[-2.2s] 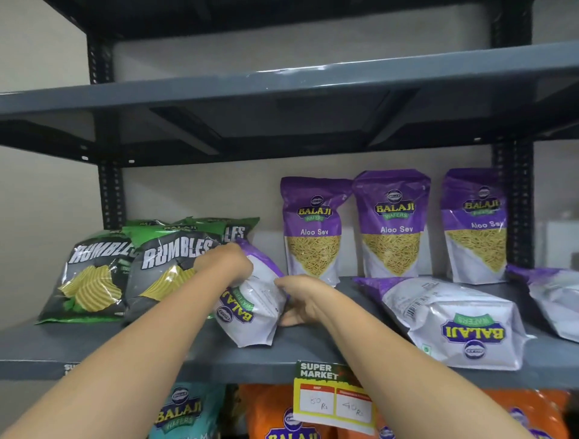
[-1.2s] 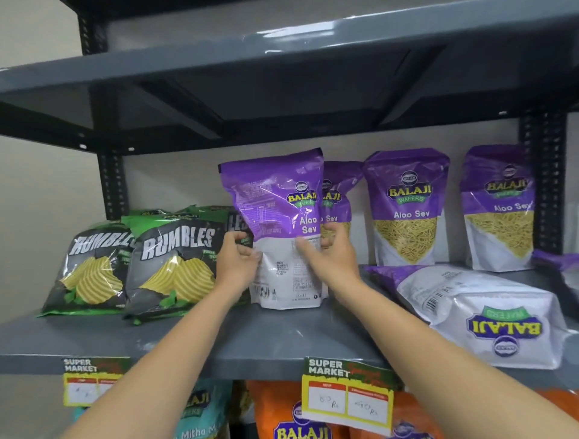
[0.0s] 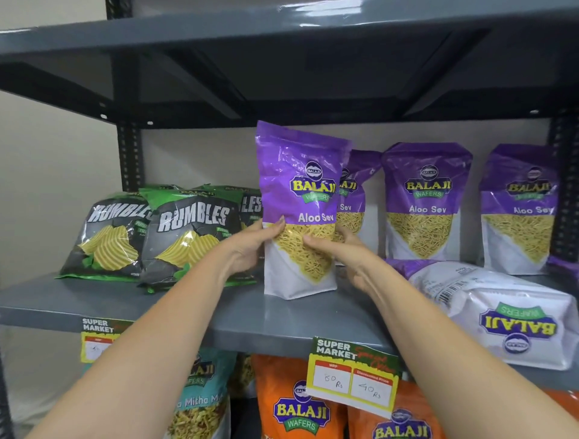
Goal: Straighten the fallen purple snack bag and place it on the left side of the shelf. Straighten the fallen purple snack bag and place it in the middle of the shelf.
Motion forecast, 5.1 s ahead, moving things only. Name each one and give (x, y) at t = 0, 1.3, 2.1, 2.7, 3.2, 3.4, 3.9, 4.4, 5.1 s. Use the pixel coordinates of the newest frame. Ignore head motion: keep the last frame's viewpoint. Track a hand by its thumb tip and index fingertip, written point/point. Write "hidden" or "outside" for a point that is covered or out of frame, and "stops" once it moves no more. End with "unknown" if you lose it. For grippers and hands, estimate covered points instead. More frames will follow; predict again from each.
purple Balaji Aloo Sev bag: (301, 213) (295, 219) (282, 220) stops
purple Balaji Aloo Sev bag: (487, 308) (487, 308) (487, 308) (492, 300) (451, 220) (440, 218) (434, 218) (442, 217) (444, 216)
left hand: (295, 222)/(293, 221) (290, 277)/(284, 252) (398, 239)/(403, 262) (469, 269)/(429, 270) (445, 245)/(387, 196) (435, 251)/(383, 202) (464, 268)/(432, 243) (467, 225)/(415, 230) (407, 219)/(405, 234)
right hand: (302, 238)/(324, 224) (326, 171)/(341, 181) (479, 217)/(475, 221) (468, 257)/(484, 270) (456, 224)/(483, 196) (447, 230)/(476, 198) (468, 241)/(462, 237) (446, 245)/(455, 247) (466, 240)/(458, 233)

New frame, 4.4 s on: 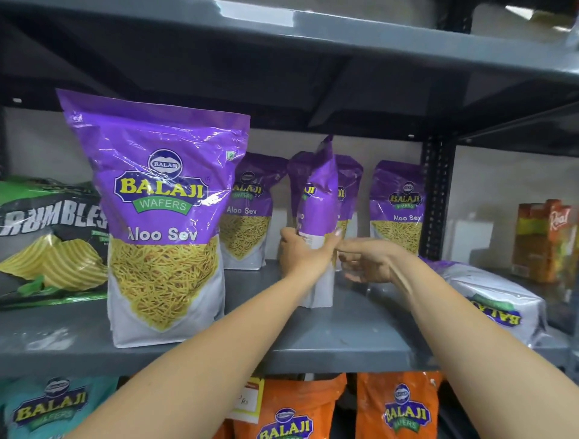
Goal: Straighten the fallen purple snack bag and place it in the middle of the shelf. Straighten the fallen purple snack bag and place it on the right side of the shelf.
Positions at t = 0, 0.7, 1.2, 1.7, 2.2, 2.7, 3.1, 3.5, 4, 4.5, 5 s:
purple Balaji Aloo Sev bag: (490, 299) (490, 299) (490, 299) (490, 299) (490, 299) (490, 299) (492, 301) (485, 264) (442, 229) (450, 228) (458, 230)
left hand: (342, 231)/(304, 235) (295, 224)/(294, 239) (311, 230)/(289, 222) (321, 264)/(287, 237) (318, 272)/(279, 239) (434, 269)/(419, 248) (470, 265)/(459, 281) (461, 251)/(416, 221) (424, 269)/(382, 212) (460, 284)/(439, 248) (478, 250)/(436, 247)
right hand: (330, 249)/(337, 250) (339, 244)/(339, 238) (334, 256)/(332, 236) (326, 273)/(328, 250) (323, 285)/(327, 253) (518, 246)/(524, 259) (494, 263)/(526, 277) (491, 262)/(511, 240) (448, 272)/(479, 230) (520, 234)/(481, 237) (464, 247)/(457, 243)

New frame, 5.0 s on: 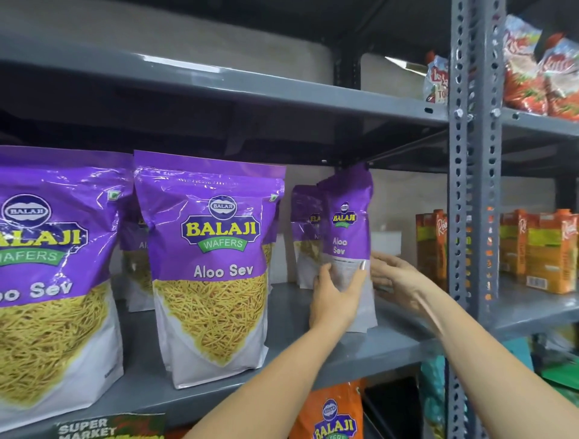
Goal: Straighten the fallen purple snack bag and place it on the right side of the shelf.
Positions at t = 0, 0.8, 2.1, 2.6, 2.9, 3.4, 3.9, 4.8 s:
purple Balaji Aloo Sev bag: (45, 281) (45, 281) (45, 281) (45, 281) (45, 281) (45, 281) (58, 273) (71, 272)
purple Balaji Aloo Sev bag: (348, 248) (339, 249) (358, 254) (363, 253) stops
left hand: (367, 264)/(341, 263) (298, 259)/(312, 266) (332, 269)/(323, 281) (182, 279)/(153, 261) (194, 283)/(179, 281) (184, 304)/(159, 291) outside outside
right hand: (363, 260)/(361, 256) (363, 261)/(368, 263) (384, 281)/(379, 271) (274, 292)/(285, 257) (226, 314)/(258, 267) (224, 314)/(262, 265) (40, 315)/(119, 255) (31, 311)/(115, 271)

